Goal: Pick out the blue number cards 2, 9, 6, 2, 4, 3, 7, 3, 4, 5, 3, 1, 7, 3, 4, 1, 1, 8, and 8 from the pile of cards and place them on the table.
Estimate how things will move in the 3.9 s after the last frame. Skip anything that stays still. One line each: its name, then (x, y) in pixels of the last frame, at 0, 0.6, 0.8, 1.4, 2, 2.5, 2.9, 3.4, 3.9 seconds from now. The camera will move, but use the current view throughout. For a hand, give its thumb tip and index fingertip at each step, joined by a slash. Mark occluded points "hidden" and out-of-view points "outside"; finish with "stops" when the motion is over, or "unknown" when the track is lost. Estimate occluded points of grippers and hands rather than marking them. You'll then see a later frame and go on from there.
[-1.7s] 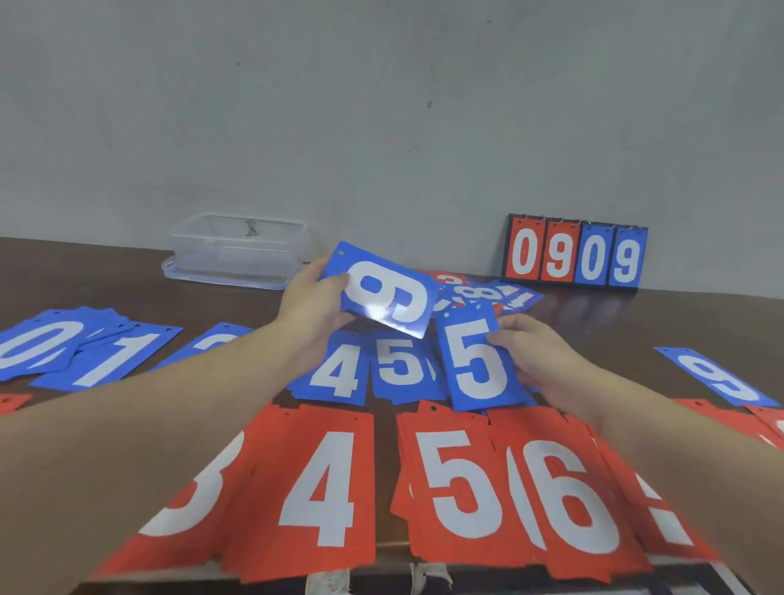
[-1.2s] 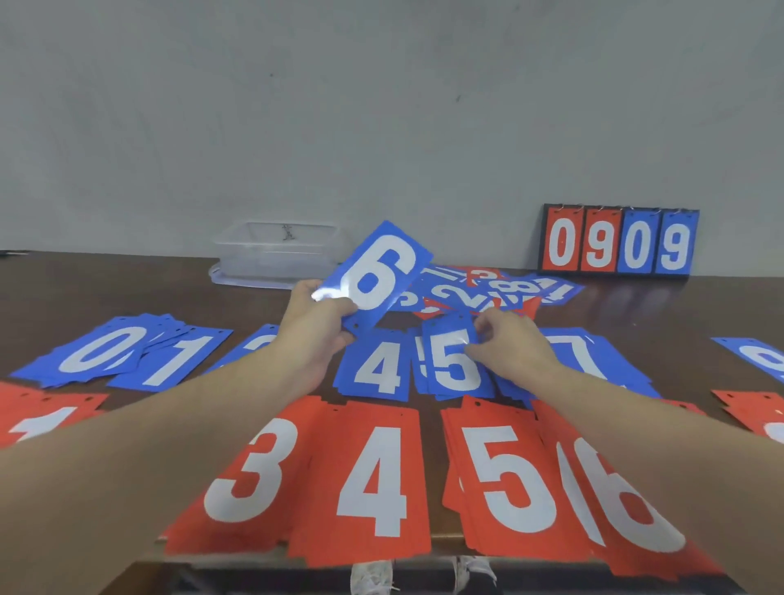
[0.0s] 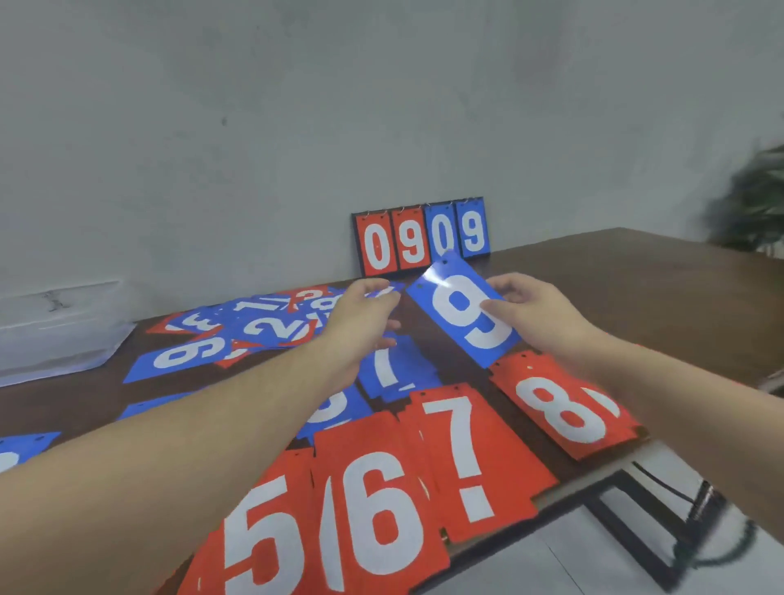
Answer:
blue number 9 card: (469, 310) (540, 313) (535, 320) (541, 315) stops
blue number 9 card: (184, 356) (184, 356) (184, 356) (184, 356) (184, 356) (184, 356) (184, 356) (184, 356) (213, 365)
left hand: (396, 290)/(392, 280) (475, 294)/(481, 289) (483, 298)/(488, 293) (423, 297)/(426, 274) (265, 313)/(274, 300) (256, 341)/(242, 318) (250, 341)/(242, 321) (234, 337)/(220, 326) (232, 338)/(219, 342)
right hand: (483, 300)/(480, 290) (558, 305)/(557, 298) (555, 318)/(555, 305) (470, 306)/(463, 289) (333, 325)/(329, 307) (307, 316)/(311, 303) (254, 343)/(268, 315) (275, 329)/(271, 284) (284, 305)/(290, 303)

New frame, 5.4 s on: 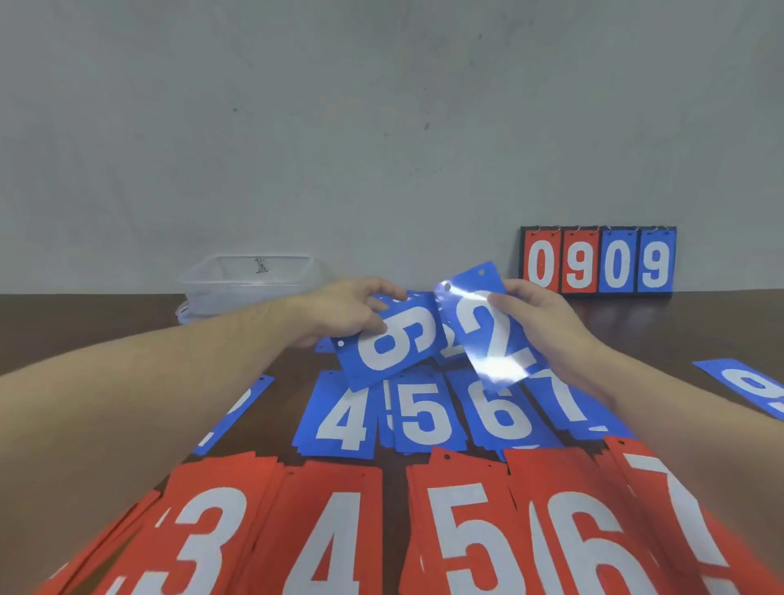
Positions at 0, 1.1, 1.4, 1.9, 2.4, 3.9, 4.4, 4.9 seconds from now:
blue number 2 card: (488, 328) (411, 380) (296, 379) (224, 409) stops
blue number 9 card: (392, 339) (290, 342) (201, 374) (228, 386) (366, 351) (719, 383) (745, 382) (745, 382)
left hand: (379, 331)/(405, 307) (233, 323)/(235, 305) (133, 353)/(149, 332) (176, 347)/(176, 339) (331, 315)/(323, 305) (615, 334)/(620, 330) (492, 333)/(496, 331) (384, 335)/(388, 321)
right hand: (491, 297)/(481, 295) (394, 332)/(393, 340) (297, 367)/(304, 343) (253, 363)/(258, 343) (361, 357)/(362, 346) (741, 370)/(741, 358) (581, 343)/(580, 331) (458, 340)/(460, 321)

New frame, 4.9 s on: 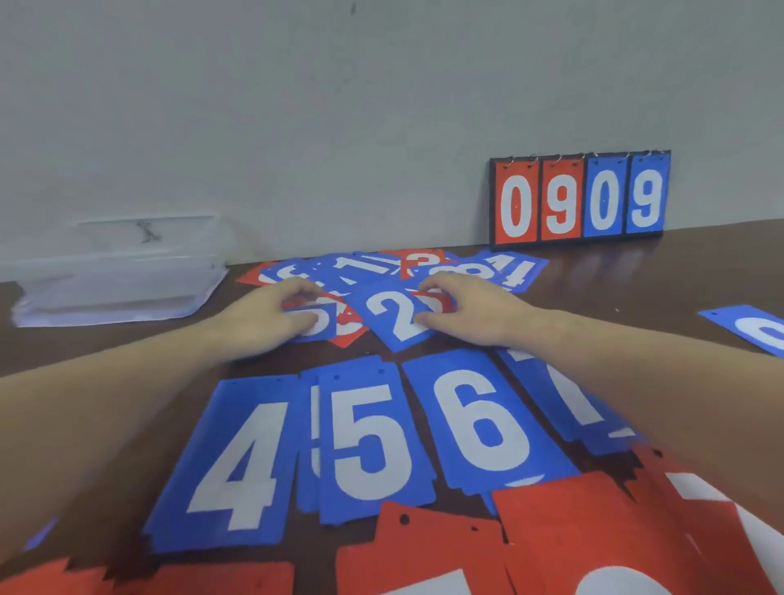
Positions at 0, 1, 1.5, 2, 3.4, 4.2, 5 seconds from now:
blue number 2 card: (394, 314) (369, 311) (381, 291) (386, 390) (75, 426) stops
blue number 9 card: (306, 321) (285, 304) (249, 296) (153, 358) outside (489, 342) (741, 338)
left hand: (316, 316)/(321, 295) (294, 318)/(285, 281) (278, 297)/(245, 260) (103, 339)/(105, 298) outside (413, 322)/(425, 288) (633, 302)/(656, 288)
right hand: (416, 314)/(418, 287) (355, 329)/(351, 257) (374, 296)/(397, 206) (386, 349)/(376, 342) (76, 340)/(39, 310) (539, 350)/(531, 318) outside

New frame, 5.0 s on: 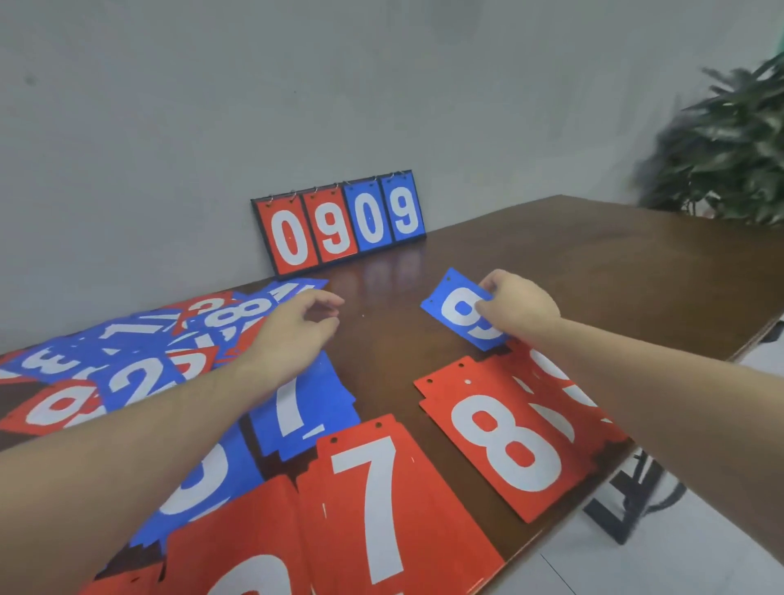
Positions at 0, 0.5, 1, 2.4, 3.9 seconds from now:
blue number 2 card: (138, 382) (138, 382) (138, 382) (114, 376) outside
red number 9 card: (59, 406) (59, 406) (59, 406) (79, 415) outside
left hand: (332, 316)/(344, 301) (274, 339)/(285, 329) (86, 381)/(92, 361) (54, 398)/(44, 370) outside
right hand: (486, 302)/(482, 291) (404, 316)/(396, 311) (200, 357)/(206, 343) (117, 400)/(93, 333) outside

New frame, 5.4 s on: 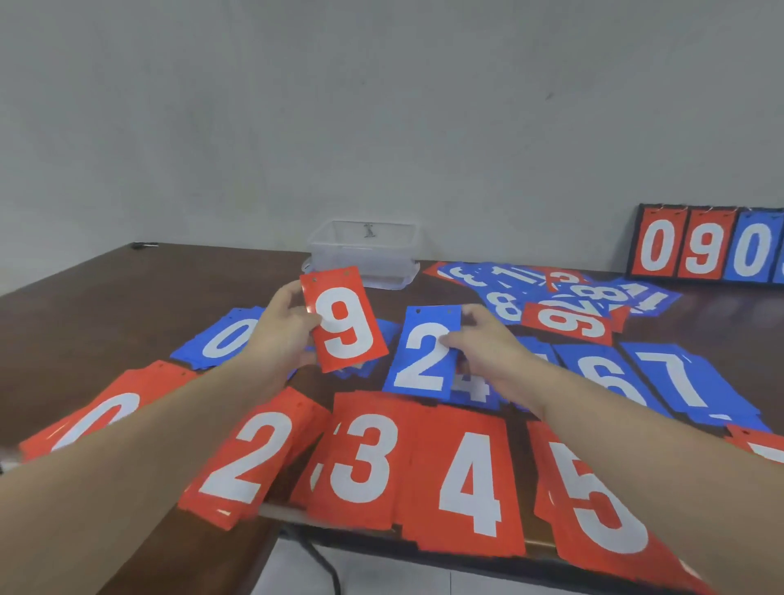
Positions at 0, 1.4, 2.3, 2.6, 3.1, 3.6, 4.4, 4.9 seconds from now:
blue number 2 card: (425, 353) (374, 337) stops
red number 9 card: (343, 320) (694, 333) outside outside stops
red number 9 card: (570, 323) (570, 323) (570, 323) (570, 323) (570, 323) (564, 324) (585, 289) (583, 306)
blue number 9 card: hidden hidden hidden hidden hidden hidden (570, 303) (552, 305)
left hand: (319, 317)/(319, 286) (670, 303)/(650, 289) outside outside (623, 337)/(632, 329) (513, 309)/(512, 300) (534, 291)/(521, 281) (552, 293)/(546, 280)
right hand: (444, 339)/(447, 320) outside/(782, 337) outside outside (754, 354)/(749, 335) (581, 317)/(579, 304) (574, 285)/(598, 275) (582, 293)/(592, 292)

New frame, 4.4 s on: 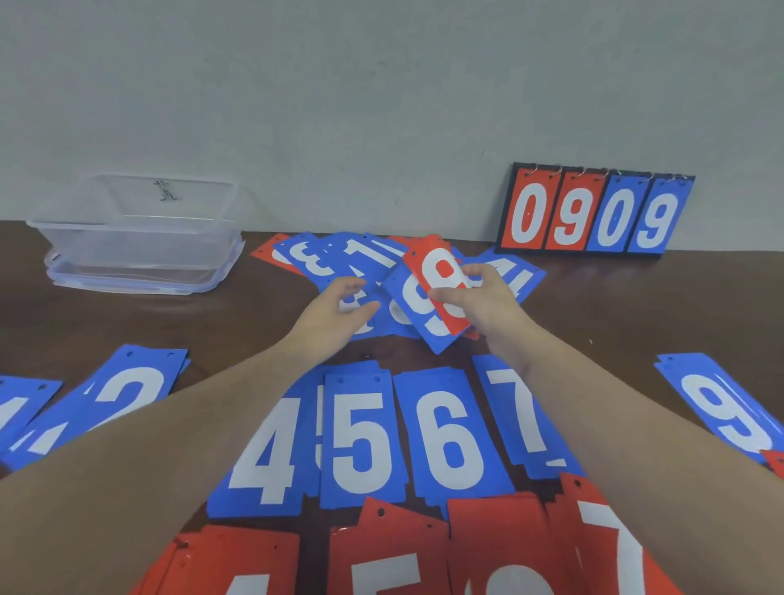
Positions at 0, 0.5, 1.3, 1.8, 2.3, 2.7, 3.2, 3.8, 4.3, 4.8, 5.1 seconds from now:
red number 9 card: (445, 282) (436, 312) (628, 405) outside (776, 513) outside outside outside hidden hidden hidden
blue number 9 card: (424, 307) (392, 325) (560, 376) (720, 403) (720, 383) (709, 385) stops
left hand: (377, 298)/(366, 278) (386, 320)/(382, 296) (543, 373)/(564, 339) (724, 397)/(708, 320) (719, 376)/(701, 327) (700, 378)/(680, 334) (546, 338)/(543, 315) (379, 312)/(371, 292) (421, 320)/(389, 282) (420, 319)/(402, 290) (412, 311)/(400, 292)
right hand: (425, 288)/(457, 268) (426, 314)/(444, 300) (707, 434)/(680, 403) outside outside outside (659, 415)/(651, 391) (473, 336)/(469, 317) (459, 276)/(472, 254) (444, 282)/(461, 253) (444, 284)/(458, 248)

